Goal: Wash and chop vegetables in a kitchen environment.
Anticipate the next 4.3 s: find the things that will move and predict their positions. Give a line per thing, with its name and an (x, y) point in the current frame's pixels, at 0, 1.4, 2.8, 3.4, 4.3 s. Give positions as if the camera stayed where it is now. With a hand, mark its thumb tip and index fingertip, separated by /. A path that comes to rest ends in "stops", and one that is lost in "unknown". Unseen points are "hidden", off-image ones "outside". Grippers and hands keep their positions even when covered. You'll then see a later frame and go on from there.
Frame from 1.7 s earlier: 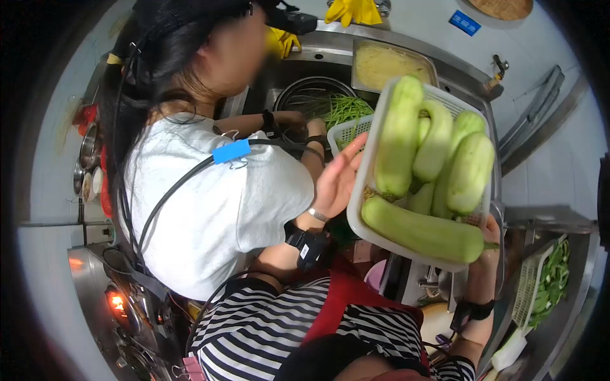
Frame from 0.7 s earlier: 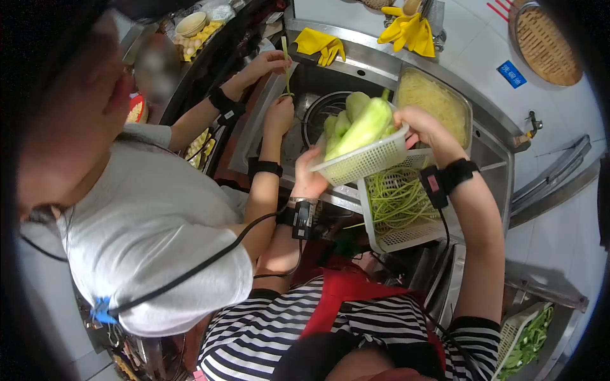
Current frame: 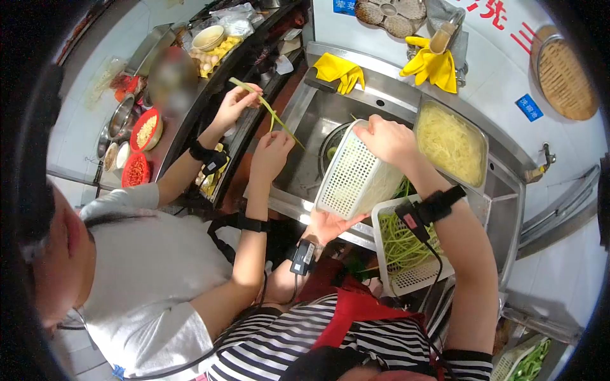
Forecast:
white plastic basket: (357, 173) (458, 239) (446, 241) (446, 246) (450, 245)
left hand: (328, 188)/(354, 187) (376, 118)/(381, 117) (390, 225)/(390, 225) (388, 225)/(388, 224) (383, 149)/(380, 144)
right hand: (361, 128)/(376, 128) (475, 278)/(477, 279) (464, 280)/(466, 281) stops

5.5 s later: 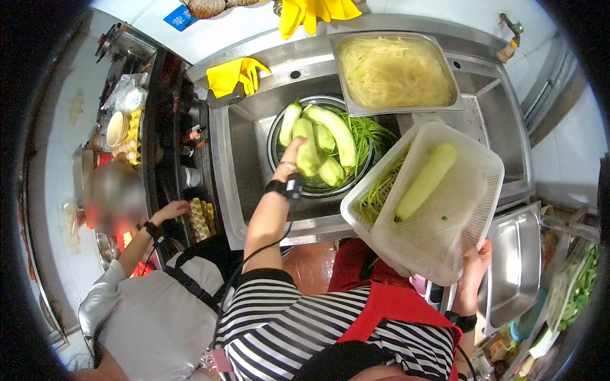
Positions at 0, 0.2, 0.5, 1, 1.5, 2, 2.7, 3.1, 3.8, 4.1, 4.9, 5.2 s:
white plastic basket: (438, 202) (440, 201) (444, 195) (436, 198) (432, 199) (432, 193) (429, 194) (429, 193) (427, 194) (429, 194) (428, 192) (429, 198)
long bent zucchini: (338, 129) (338, 129) (338, 129) (338, 129) (338, 129) (338, 129) (338, 129) (338, 129) (338, 129) (330, 134) (311, 133) (374, 145)
long thick zucchini: (331, 171) (331, 171) (331, 171) (325, 169) (419, 190) (420, 180) (420, 171) (415, 178) (404, 195) (408, 176) stops
thin curved zucchini: (289, 122) (289, 122) (289, 122) (289, 122) (289, 122) (289, 122) (289, 122) (312, 128) (432, 155) (437, 186) (440, 186) (442, 188)
medium pale green zucchini: (306, 146) (334, 148) (441, 195) (435, 200) (435, 192) (434, 200) (416, 218) (428, 200) (426, 199) (416, 212) stops
short plump zucchini: hidden hidden hidden (315, 137) (315, 137) (312, 137) (444, 192) (448, 205) stops
left hand: (304, 139)/(311, 139) (331, 132)/(349, 135) (351, 138)/(350, 124) (321, 154)/(326, 156) (404, 184)/(410, 165) (324, 137)/(319, 143) (404, 185)/(397, 145) (320, 146)/(309, 136) (420, 163)/(411, 129) (341, 138)/(332, 134) (325, 141)/(322, 128) (383, 121)/(389, 132)
right hand: (469, 246)/(473, 240) (468, 245)/(473, 234) (469, 243)/(474, 234) (464, 250)/(469, 242) (461, 240)/(465, 233) (463, 244)/(466, 241) (460, 242)/(464, 236) (453, 244)/(458, 237) (451, 245)/(455, 235) stops

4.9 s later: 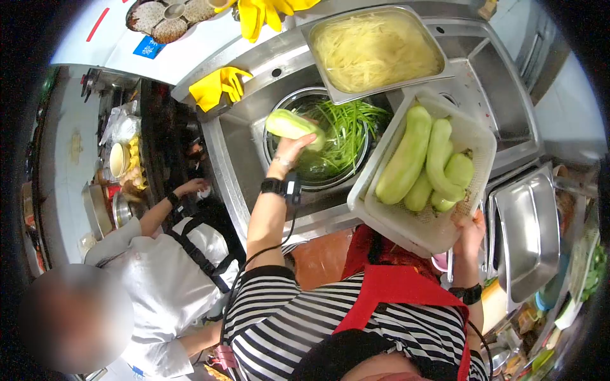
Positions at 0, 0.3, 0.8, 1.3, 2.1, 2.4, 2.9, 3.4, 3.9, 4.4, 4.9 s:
white plastic basket: (430, 169) (432, 174) (439, 180) (475, 218) (437, 202) (432, 197) (451, 237) (490, 344) (474, 365) (522, 343) (511, 351)
long bent zucchini: (298, 129) (355, 135) (408, 162) (491, 239) (308, 145) (397, 219) (378, 219) (467, 353) (489, 359) (523, 307) (519, 317)
long thick zucchini: (406, 155) (401, 151) (381, 146) (383, 152) (387, 162) (386, 162) (367, 181) (431, 253) (460, 326) (480, 303) (492, 291)
thin curved zucchini: (437, 162) (436, 160) (439, 160) (437, 169) (434, 181) (430, 179) (430, 208) (486, 318) (480, 358) (523, 315) (531, 305)
medium pale green zucchini: (419, 190) (416, 187) (403, 179) (404, 185) (407, 193) (404, 192) (397, 216) (448, 292) (453, 349) hidden hidden
short plump zucchini: (457, 179) (456, 181) (463, 188) (493, 227) (458, 208) (452, 205) (466, 247) (494, 350) (475, 376) (512, 344) (510, 348)
white slotted basket for green stalks: (362, 189) (362, 189) (362, 189) (362, 189) (370, 117) (349, 127) (328, 150) stops
left hand: (313, 134)/(310, 122) (357, 106)/(370, 115) (424, 131)/(422, 136) (522, 207)/(506, 196) (302, 124)/(305, 113) (405, 221)/(396, 203) (392, 204)/(395, 197) (479, 364)/(482, 344) (494, 350)/(489, 347) (519, 309)/(521, 293) (484, 334)/(494, 336)
right hand: (459, 220)/(463, 207) (459, 222)/(463, 208) (462, 216)/(466, 204) (487, 243)/(488, 240) (458, 235)/(463, 236) (452, 233)/(455, 227) (464, 269)/(465, 265) (480, 359)/(483, 359) outside (509, 346)/(509, 347) (500, 361)/(500, 364)

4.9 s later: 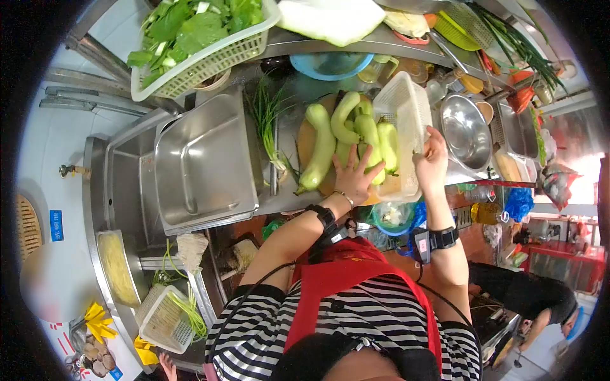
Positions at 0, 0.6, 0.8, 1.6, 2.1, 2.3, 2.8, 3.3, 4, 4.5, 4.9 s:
white plastic basket: (402, 135) (394, 136) (395, 150) (407, 151) (371, 133) (369, 133) (319, 142) (225, 152) (154, 221) stops
long thick zucchini: (337, 155) (321, 135) stops
slender straight zucchini: (370, 141) (365, 128) stops
short plump zucchini: (387, 146) (392, 150) (382, 147) (367, 150) stops
deep rectangular steel pan: (206, 164) (206, 164) (206, 164) (206, 164) (206, 164) (197, 176) (162, 276) (165, 311) (155, 349) (219, 266) (395, 181)
left hand: (371, 186)/(381, 164) (395, 180)/(399, 173) (390, 181)/(390, 175) (361, 200)/(367, 186) (207, 213)/(216, 210) (202, 206)/(205, 205) (175, 321)/(170, 313) (185, 352)/(180, 349) (187, 374)/(180, 370) (194, 326)/(195, 330) (351, 237)/(349, 238)
right hand: (421, 155)/(426, 156) (428, 169)/(434, 170) (437, 177)/(442, 177) (470, 184)/(455, 171) (425, 157)/(420, 153) (427, 155)/(424, 153) (381, 150)/(377, 145) (246, 157)/(247, 152) (147, 240)/(155, 240) (323, 206)/(306, 193) (456, 212)/(451, 199)

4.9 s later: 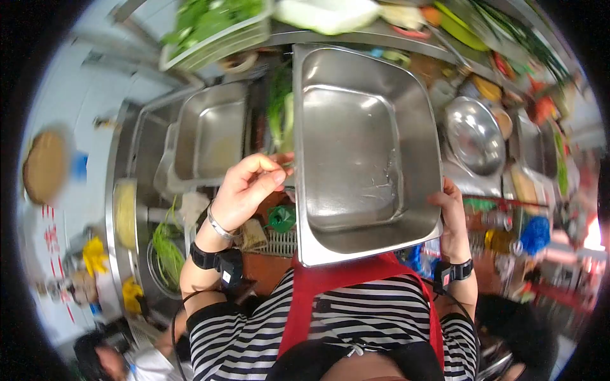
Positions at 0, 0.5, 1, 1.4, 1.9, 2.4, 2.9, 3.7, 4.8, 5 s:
deep rectangular steel pan: (364, 155) (490, 235) (507, 290) (496, 287) (487, 239) (477, 201) (481, 200) (478, 254) (471, 237) (476, 225)
round steel bowl: (474, 136) (474, 136) (474, 136) (474, 140) (404, 136) (332, 109) hidden hidden hidden hidden
plastic bag of meat: hidden hidden hidden hidden (455, 134) (455, 134) (455, 134) (456, 138) (487, 127) (450, 135)
left hand: (279, 176)/(280, 178) (427, 182)/(426, 186) (447, 167)/(444, 169) (453, 145)/(447, 146) (353, 145)/(349, 146) (250, 154)/(249, 154) unknown
right hand: (431, 198)/(426, 183) (468, 278)/(468, 264) (475, 293)/(474, 294) (462, 312)/(461, 308) (474, 287)/(477, 274) (473, 252)/(473, 243) (472, 252)/(474, 243) (458, 301)/(463, 290) (465, 290)/(470, 278) (477, 275)/(481, 264)

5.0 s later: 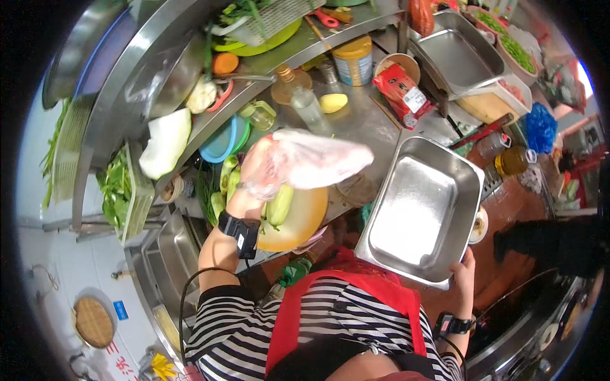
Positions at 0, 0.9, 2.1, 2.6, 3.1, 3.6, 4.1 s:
deep rectangular steel pan: (420, 211) (380, 137) (363, 135) (364, 135) (362, 132) (368, 128) (368, 128)
plastic bag of meat: (310, 160) (277, 128) (272, 128) stops
clear glass bottle with gold cap: (306, 105) (306, 105) (298, 91) (299, 96) (279, 110) (358, 182) (524, 315)
left hand: (275, 140)/(286, 138) (277, 122)/(274, 116) (312, 95)/(292, 88) (309, 93)/(298, 85) (297, 109)/(293, 99) (360, 189)/(370, 167) (497, 326)/(527, 290)
right hand: (453, 263)/(455, 246) (428, 123)/(430, 113) (410, 119)/(412, 112) (410, 119)/(413, 112) (414, 121)/(413, 105) (329, 184)/(340, 178) (548, 322)/(552, 319)

